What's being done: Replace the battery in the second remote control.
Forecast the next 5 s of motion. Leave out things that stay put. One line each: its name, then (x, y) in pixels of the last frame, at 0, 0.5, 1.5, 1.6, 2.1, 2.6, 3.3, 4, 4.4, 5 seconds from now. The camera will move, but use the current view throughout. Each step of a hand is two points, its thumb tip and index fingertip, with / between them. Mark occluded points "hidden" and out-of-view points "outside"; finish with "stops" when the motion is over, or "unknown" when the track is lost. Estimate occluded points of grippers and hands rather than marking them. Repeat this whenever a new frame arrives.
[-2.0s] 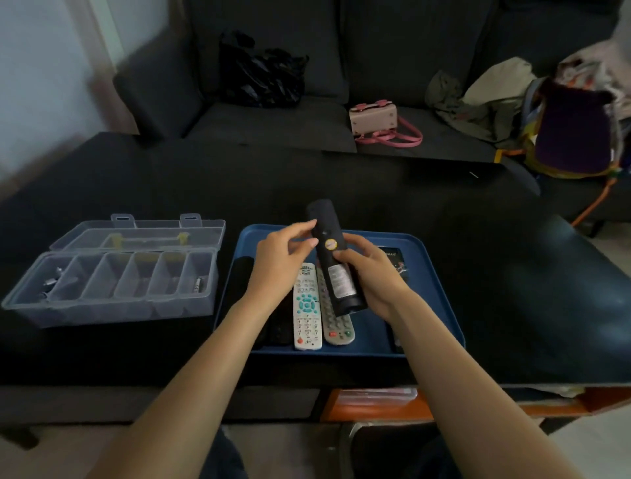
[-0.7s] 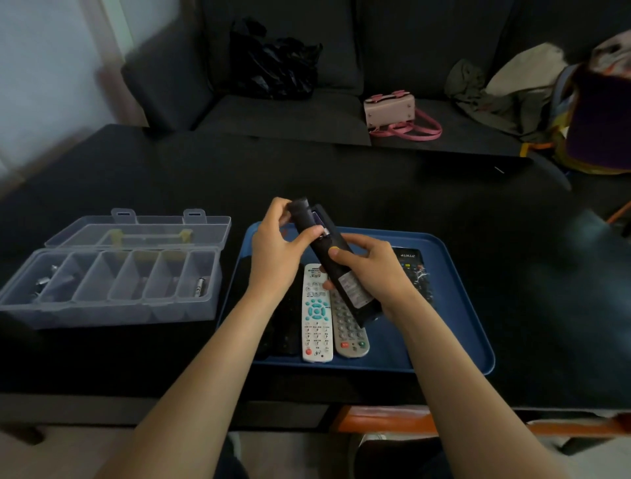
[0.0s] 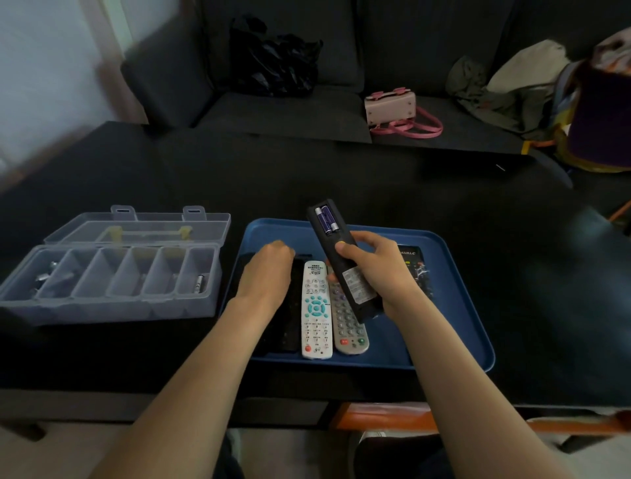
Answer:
white remote with black back: (344, 261) (336, 265) (337, 269) (340, 269) (336, 276) (334, 272) (324, 269) (257, 267) (240, 261) (100, 269)
purple battery: (322, 220) (311, 225) hidden hidden (313, 210) (284, 224) (281, 220) (226, 259) (193, 282) (193, 282)
purple battery: (329, 217) (317, 223) hidden hidden (311, 241) (307, 229) (302, 219) (240, 258) (203, 281) (203, 281)
left hand: (282, 257)/(288, 259) (312, 232)/(304, 212) (312, 234)/(309, 222) (314, 240)/(313, 227) (311, 210)/(309, 206) (316, 235)/(298, 218) (309, 219)/(299, 211) (207, 244)/(203, 251) (186, 248)/(194, 233) (20, 265)/(27, 258)
right hand: (336, 243)/(339, 232) (324, 252)/(328, 238) (324, 253)/(318, 250) (328, 252)/(321, 249) (318, 259)/(314, 246) (321, 255)/(320, 240) (309, 254)/(306, 243) (245, 247)/(243, 231) (222, 239)/(224, 220) (72, 247)/(91, 233)

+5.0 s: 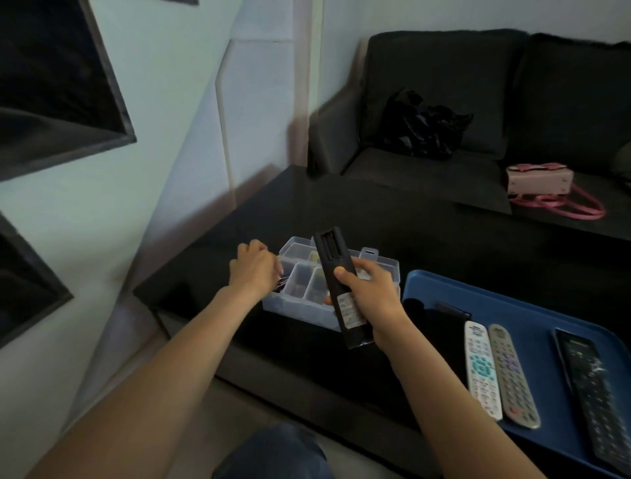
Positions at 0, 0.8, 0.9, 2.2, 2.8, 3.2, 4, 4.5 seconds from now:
white remote with black back: (343, 287) (325, 286) (328, 286) (409, 295) (460, 314) (450, 310) (463, 309) (460, 313)
purple battery: hidden (283, 261) (286, 255) (381, 248) (435, 268) (433, 268) (448, 269) (449, 273)
purple battery: hidden hidden hidden (365, 248) (417, 269) (414, 265) (422, 268) (426, 270)
left hand: (278, 268)/(277, 263) (285, 255)/(284, 252) (285, 245)/(285, 247) (379, 240)/(384, 237) (438, 261)/(430, 256) (440, 262)/(429, 254) (448, 270)/(439, 257) (441, 259)/(444, 258)
right hand: (336, 270)/(338, 260) (319, 269)/(322, 258) (320, 269)/(323, 260) (401, 276)/(401, 268) (451, 297)/(452, 286) (443, 291)/(443, 282) (452, 289)/(455, 278) (452, 293)/(446, 285)

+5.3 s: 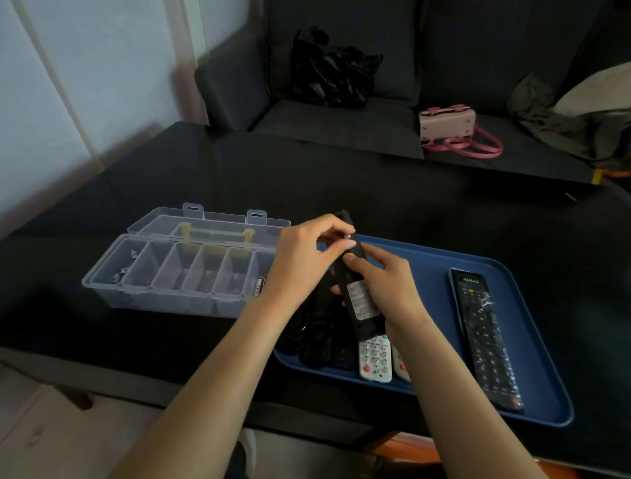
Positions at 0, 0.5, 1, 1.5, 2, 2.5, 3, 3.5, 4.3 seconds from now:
white remote with black back: (357, 276) (357, 277) (370, 277) (393, 276) (398, 276) (402, 278) (395, 285) (392, 289) (396, 295)
black rectangular battery cover: hidden hidden hidden hidden (353, 226) (349, 229) (324, 227) (326, 235) (347, 230)
purple battery: (335, 228) (338, 229) (346, 230) (378, 232) (381, 231) (385, 234) (374, 240) (368, 245) (369, 254)
purple battery: (346, 237) (344, 227) (351, 227) (384, 230) (388, 229) (391, 232) (380, 238) (374, 243) (375, 251)
left hand: (351, 238)/(352, 226) (347, 235)/(346, 211) (358, 243)/(349, 206) (342, 252)/(349, 242) (352, 222)/(349, 226) (354, 235)/(346, 217) (335, 212)/(341, 220) (325, 216)/(335, 225) (343, 221)/(343, 212)
right hand: (344, 253)/(341, 242) (346, 255)/(345, 240) (361, 262)/(365, 246) (386, 259)/(387, 244) (390, 256)/(392, 242) (393, 257)/(393, 243) (385, 265)/(385, 247) (379, 269)/(378, 251) (380, 271)/(382, 261)

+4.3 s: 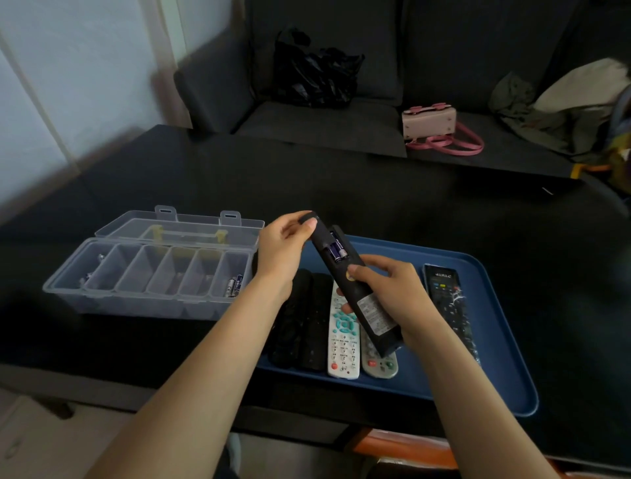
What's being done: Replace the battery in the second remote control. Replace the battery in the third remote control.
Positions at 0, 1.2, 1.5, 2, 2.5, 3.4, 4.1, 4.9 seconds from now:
white remote with black back: (361, 290) (373, 288) (371, 285) (376, 286) (396, 291) (438, 326) (425, 355) (425, 355)
black rectangular battery cover: (317, 228) (339, 236) (339, 231) (344, 233) (361, 235) hidden hidden hidden
gray remote with black back: (377, 334) (377, 334) (377, 334) (377, 334) (377, 334) (377, 334) (379, 328) (378, 307)
left hand: (312, 219)/(312, 210) (340, 226)/(339, 223) (352, 238)/(337, 220) (356, 240)/(344, 220) (367, 238)/(362, 215) (391, 314)/(383, 272) (348, 286)/(364, 273) (337, 286)/(353, 274)
right hand: (346, 267)/(347, 257) (355, 261)/(348, 254) (354, 259)/(350, 251) (359, 258)/(352, 252) (377, 260)/(373, 251) (393, 303)/(415, 279) (371, 299)/(378, 290) (383, 282)/(381, 275)

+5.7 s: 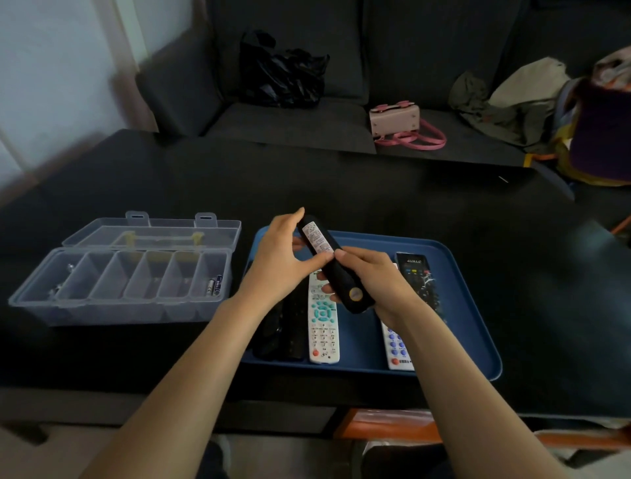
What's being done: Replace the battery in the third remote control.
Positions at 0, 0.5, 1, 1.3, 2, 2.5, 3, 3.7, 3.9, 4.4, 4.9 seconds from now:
gray remote with black back: (335, 264) (335, 264) (339, 261) (357, 253) (361, 260) (343, 263) (350, 274) (347, 264) stops
black battery cover with white label: (315, 236) (317, 240) (304, 226) (309, 242) hidden hidden hidden hidden hidden hidden hidden
pink battery: hidden hidden (318, 240) (345, 230) (342, 236) (333, 241) (320, 239) (301, 235) (299, 234) (305, 237) hidden
pink battery: hidden hidden (326, 238) (353, 229) (350, 235) hidden hidden (329, 240) stops
left hand: (329, 251)/(302, 201) (328, 246)/(309, 202) (306, 212)/(319, 213) (298, 216)/(301, 227) (340, 236)/(338, 222) (331, 247)/(329, 234) (336, 251)/(339, 246) (335, 243)/(320, 227) (334, 244)/(318, 225) (333, 244)/(324, 221) (335, 245)/(335, 229)
right hand: (336, 252)/(321, 255) (331, 244)/(317, 248) (340, 243)/(323, 250) (362, 236)/(348, 239) (363, 240)/(349, 246) (349, 245)/(331, 254) (354, 249)/(335, 258) (352, 243)/(338, 250) (350, 243)/(335, 250) stops

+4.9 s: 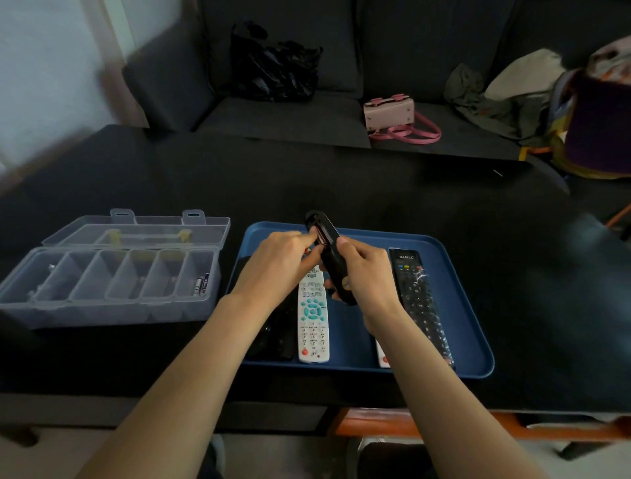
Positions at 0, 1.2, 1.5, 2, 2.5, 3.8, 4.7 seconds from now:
gray remote with black back: (333, 258) (330, 262) (327, 262) (329, 258) (289, 250) (212, 241) (88, 253)
pink battery: hidden (287, 230) (281, 231) (279, 228) (202, 220) (197, 282) hidden
pink battery: (318, 237) (316, 242) (313, 241) (314, 236) (232, 234) (202, 281) hidden
left hand: (324, 241)/(324, 225) (314, 232)/(309, 228) (306, 225)/(302, 228) (308, 220)/(309, 222) (232, 211)/(233, 216) (198, 248)/(196, 250) (41, 277)/(33, 259)
right hand: (340, 237)/(321, 246) (336, 240)/(322, 240) (335, 241)/(321, 246) (336, 237)/(322, 235) (295, 230)/(278, 234) (217, 219)/(203, 223) (93, 228)/(79, 234)

